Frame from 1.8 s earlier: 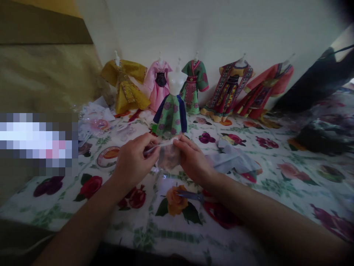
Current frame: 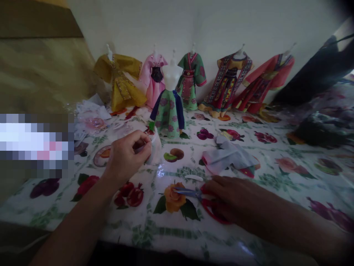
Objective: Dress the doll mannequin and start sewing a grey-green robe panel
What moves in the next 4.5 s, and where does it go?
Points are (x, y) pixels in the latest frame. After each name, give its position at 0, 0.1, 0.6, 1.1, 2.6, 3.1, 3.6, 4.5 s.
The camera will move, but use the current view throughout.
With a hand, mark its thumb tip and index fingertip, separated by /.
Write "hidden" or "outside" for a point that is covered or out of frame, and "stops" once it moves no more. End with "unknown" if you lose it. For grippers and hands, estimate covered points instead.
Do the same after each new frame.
small fabric piece, orange print with white back: (155, 149) (155, 148) (158, 148) (159, 150) (161, 157) (161, 160) (160, 165) (163, 166)
red-handled scissors: (200, 195) (200, 195) (197, 180) (180, 170) (177, 170) (176, 172) (176, 175) (180, 176)
left hand: (148, 144)/(149, 145) (148, 144)/(149, 145) (149, 142)/(151, 142) (151, 142)/(153, 144) (156, 147)/(155, 143) (156, 147)/(154, 142) (145, 146)/(148, 140) (147, 143)/(151, 138)
right hand: (219, 199)/(208, 197) (222, 202)/(205, 195) (200, 196)/(186, 173) (182, 182)/(168, 173) (180, 179)/(173, 183) (176, 177)/(167, 177) (173, 178)/(165, 178) (179, 178)/(168, 177)

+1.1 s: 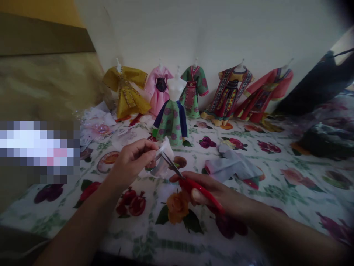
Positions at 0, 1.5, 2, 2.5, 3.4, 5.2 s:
small fabric piece, orange print with white back: (163, 159) (166, 166) (165, 169) (164, 174) (167, 175) (167, 175)
red-handled scissors: (185, 181) (182, 180) (181, 183) (181, 185) (184, 186) (184, 190)
left hand: (156, 151)/(158, 152) (160, 155)/(160, 152) (161, 156)/(159, 150) (150, 154)/(152, 149) (151, 151)/(155, 146) (162, 154)/(159, 168)
right hand: (187, 193)/(172, 183) (185, 190)/(177, 193) (181, 188)/(171, 187) (178, 188)/(169, 187) (183, 188)/(172, 186) (170, 169)/(175, 167)

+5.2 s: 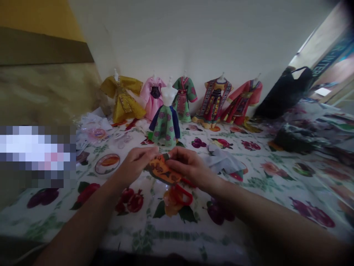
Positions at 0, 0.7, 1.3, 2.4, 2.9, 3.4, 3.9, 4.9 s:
small fabric piece, orange print with white back: (163, 168) (167, 167) (170, 164) (171, 168) (174, 165) (173, 166) (169, 165) (170, 171)
left hand: (158, 150)/(155, 163) (166, 159)/(162, 166) (160, 149)/(160, 152) (172, 164)/(172, 157) (171, 159)/(171, 156) (171, 160)/(166, 160) (170, 158)/(167, 159) (172, 165)/(173, 166)
right hand: (165, 162)/(170, 161) (170, 157)/(173, 160) (177, 154)/(178, 159) (178, 160)/(182, 160) (180, 153)/(181, 155) (181, 152)/(182, 154) (184, 150)/(187, 150) (177, 163)/(178, 165)

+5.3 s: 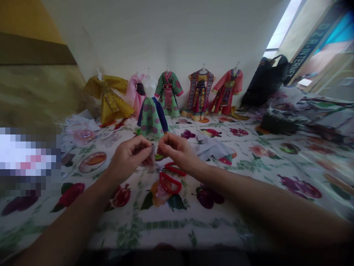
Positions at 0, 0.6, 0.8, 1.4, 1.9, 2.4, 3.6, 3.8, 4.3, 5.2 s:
small fabric piece, orange print with white back: (151, 158) (149, 158) (149, 155) (152, 151) (156, 152) (156, 156) (154, 159) (153, 159) (146, 152) (134, 149)
red-handled scissors: (166, 174) (166, 174) (166, 174) (166, 174) (166, 174) (166, 174) (166, 174) (166, 174) (166, 174) (168, 167)
left hand: (154, 148)/(152, 151) (152, 146)/(150, 148) (146, 142)/(142, 142) (150, 143)/(147, 144) (155, 148)/(154, 149) (155, 148)/(153, 148) (154, 147)/(150, 149) (153, 147)/(149, 147) (148, 144)/(146, 144) (136, 138)/(132, 137)
right hand: (159, 147)/(162, 149) (161, 144)/(165, 146) (168, 134)/(170, 138) (160, 141)/(164, 137) (159, 144)/(163, 146) (163, 142)/(160, 138) (156, 148)/(160, 151) (157, 147)/(161, 149) (164, 169)/(164, 164) (173, 170)/(169, 167)

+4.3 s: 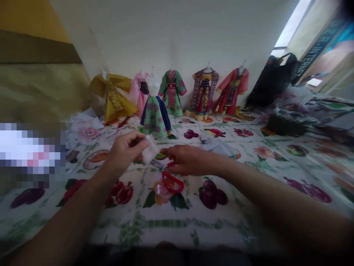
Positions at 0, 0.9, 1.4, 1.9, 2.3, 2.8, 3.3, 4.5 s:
small fabric piece, orange print with white back: (149, 150) (137, 147) (138, 147) (137, 148) (137, 156) (138, 159) (137, 160) hidden
red-handled scissors: (169, 174) (170, 166) (162, 162) (169, 146) (166, 145) (167, 147) (168, 147) (170, 139)
left hand: (151, 142)/(149, 142) (139, 136)/(136, 135) (140, 138)/(138, 139) (139, 138)/(137, 139) (144, 145)/(141, 146) (145, 150)/(144, 151) (145, 151)/(145, 152) (153, 148)/(155, 149)
right hand: (166, 168)/(167, 162) (176, 169)/(172, 166) (162, 173)/(166, 159) (174, 153)/(176, 146) (168, 158)/(175, 147) (167, 162)/(171, 149) (170, 157)/(170, 145) (158, 146)/(162, 150)

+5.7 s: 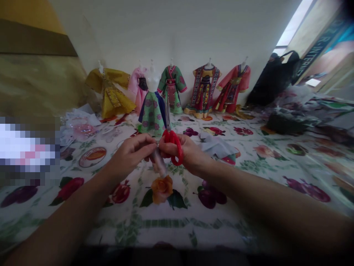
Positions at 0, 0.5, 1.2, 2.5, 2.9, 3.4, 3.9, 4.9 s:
small fabric piece, orange print with white back: (159, 163) (159, 167) (159, 166) (146, 147) (145, 147) (143, 147) stops
red-handled scissors: (170, 136) (168, 139) (167, 137) (160, 147) (158, 150) stops
left hand: (157, 144)/(157, 148) (158, 145)/(156, 153) (155, 144)/(155, 151) (138, 129)/(138, 133) (137, 130)/(138, 134) (136, 130)/(136, 134) (135, 131)/(137, 134) (137, 133)/(136, 134)
right hand: (160, 147)/(163, 150) (158, 153)/(163, 153) (158, 155)/(162, 152) (156, 156)/(169, 155) (151, 159)/(170, 160) (149, 160)/(170, 162) (147, 160)/(167, 164) (147, 161)/(164, 166)

